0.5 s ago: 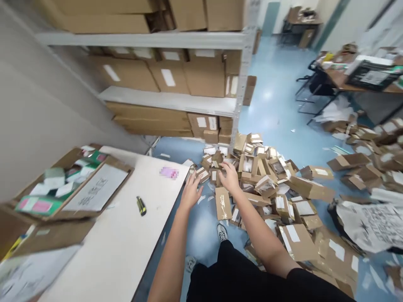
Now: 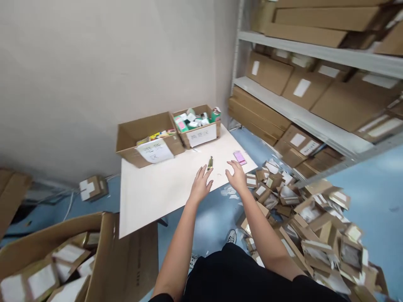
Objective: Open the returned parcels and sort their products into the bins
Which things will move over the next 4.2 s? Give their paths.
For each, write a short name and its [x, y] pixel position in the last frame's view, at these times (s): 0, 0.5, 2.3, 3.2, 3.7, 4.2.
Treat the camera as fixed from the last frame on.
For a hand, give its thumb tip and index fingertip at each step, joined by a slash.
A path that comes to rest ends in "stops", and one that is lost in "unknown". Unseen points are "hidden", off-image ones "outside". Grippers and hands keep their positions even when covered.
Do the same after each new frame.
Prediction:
small taped cardboard parcel with white label: [69, 292] [69, 292] outside [30, 287] [148, 204] [167, 183]
left hand: [211, 180]/[213, 169] [98, 241]/[91, 227] unknown
right hand: [227, 170]/[226, 162] [114, 219]/[110, 211] [72, 294]/[63, 300] [58, 277]/[48, 278] [163, 212]/[159, 201] [182, 192]/[181, 186]

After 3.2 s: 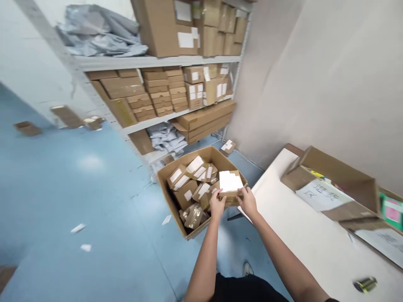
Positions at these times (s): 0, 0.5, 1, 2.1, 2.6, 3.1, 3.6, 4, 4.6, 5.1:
small taped cardboard parcel with white label: [230, 185] [281, 217] [307, 225] [315, 231] [317, 234] [317, 235] [318, 236] [318, 236] [321, 235] [324, 236]
black and yellow utility knife: [365, 284] [365, 284] [365, 284] [365, 284] [361, 273] [357, 266] [327, 225] [326, 226] [331, 249] [355, 273]
right hand: [239, 197]/[237, 192] [287, 241]/[289, 228] [311, 251]/[309, 241] [373, 280]/[380, 275] [370, 279]/[372, 281] [362, 265]/[362, 265] [330, 231]/[329, 222] [328, 235]/[326, 224] [332, 256]/[329, 245] [351, 272]/[359, 270]

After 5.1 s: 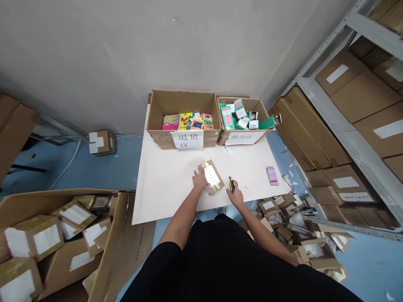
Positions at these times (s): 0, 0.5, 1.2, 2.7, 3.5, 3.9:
black and yellow utility knife: [231, 185] [233, 181] [235, 177] [232, 182] [237, 182] [237, 184]
left hand: [210, 186]/[205, 168] [214, 182]/[207, 177] [217, 181]/[215, 172] [216, 185]/[220, 171] [219, 187]/[215, 174] [219, 186]/[214, 174]

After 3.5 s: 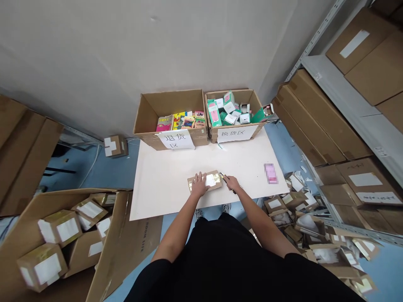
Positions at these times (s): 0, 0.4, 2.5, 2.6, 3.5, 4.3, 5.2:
small taped cardboard parcel with white label: [205, 182] [205, 182] [194, 177] [195, 177] [196, 177] [199, 176] [199, 174]
black and yellow utility knife: [227, 181] [227, 183] [199, 179] [195, 170] [201, 191] [219, 192] [219, 188]
left hand: [209, 186]/[205, 174] [209, 185]/[205, 173] [194, 188]/[190, 170] [195, 187]/[190, 170] [196, 187]/[190, 170] [199, 183]/[201, 173] [201, 181]/[201, 172]
right hand: [223, 175]/[225, 183] [223, 180]/[227, 188] [199, 173]/[199, 177] [194, 170]/[197, 172] [199, 192]/[201, 190] [217, 186]/[218, 188] [216, 181]/[218, 190]

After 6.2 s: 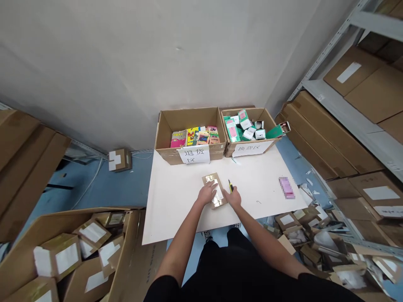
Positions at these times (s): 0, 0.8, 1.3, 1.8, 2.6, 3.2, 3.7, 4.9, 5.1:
small taped cardboard parcel with white label: [214, 190] [215, 192] [214, 193] [216, 189] [217, 192] [220, 193] [219, 197] [215, 195] [204, 196]
black and yellow utility knife: [231, 187] [239, 199] [237, 204] [248, 188] [257, 185] stops
white packing wrap: hidden hidden hidden hidden [216, 192] [220, 191] [219, 197] [216, 196] [204, 196]
left hand: [213, 191]/[216, 185] [216, 197]/[217, 187] [216, 197]/[216, 187] [214, 191]/[207, 184] [210, 193]/[209, 195] [216, 199]/[216, 196] [216, 219]/[216, 210] [209, 217]/[210, 199] [204, 218]/[202, 199]
right hand: [223, 189]/[230, 189] [235, 190]/[237, 198] [234, 198]/[237, 208] [250, 188]/[251, 186] [219, 195]/[221, 189] [231, 196]/[230, 189] [230, 196]/[224, 195] [223, 191]/[223, 178] [209, 188]/[208, 175]

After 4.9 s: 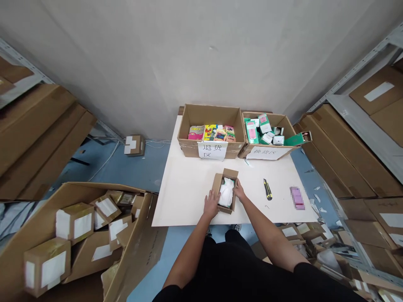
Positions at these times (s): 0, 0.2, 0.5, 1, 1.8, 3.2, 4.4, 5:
small taped cardboard parcel with white label: [225, 191] [214, 190] [215, 189] [215, 189] [217, 188] [216, 186] hidden [194, 182]
green and white product box: hidden hidden hidden [212, 181] [215, 189] [213, 177] [229, 176] [234, 187]
white packing wrap: [226, 192] [215, 190] [213, 189] [214, 196] hidden [214, 194] hidden [196, 179]
left hand: [217, 211]/[220, 194] [212, 211]/[212, 193] [212, 210]/[212, 193] [212, 210]/[212, 193] [212, 210]/[212, 203] [211, 205]/[212, 200] unknown
right hand: [233, 189]/[235, 177] [220, 183]/[220, 172] [217, 185]/[214, 175] [215, 190]/[212, 186] [217, 190]/[212, 179] [217, 180]/[214, 173] [233, 178]/[232, 168] [236, 192]/[237, 181]

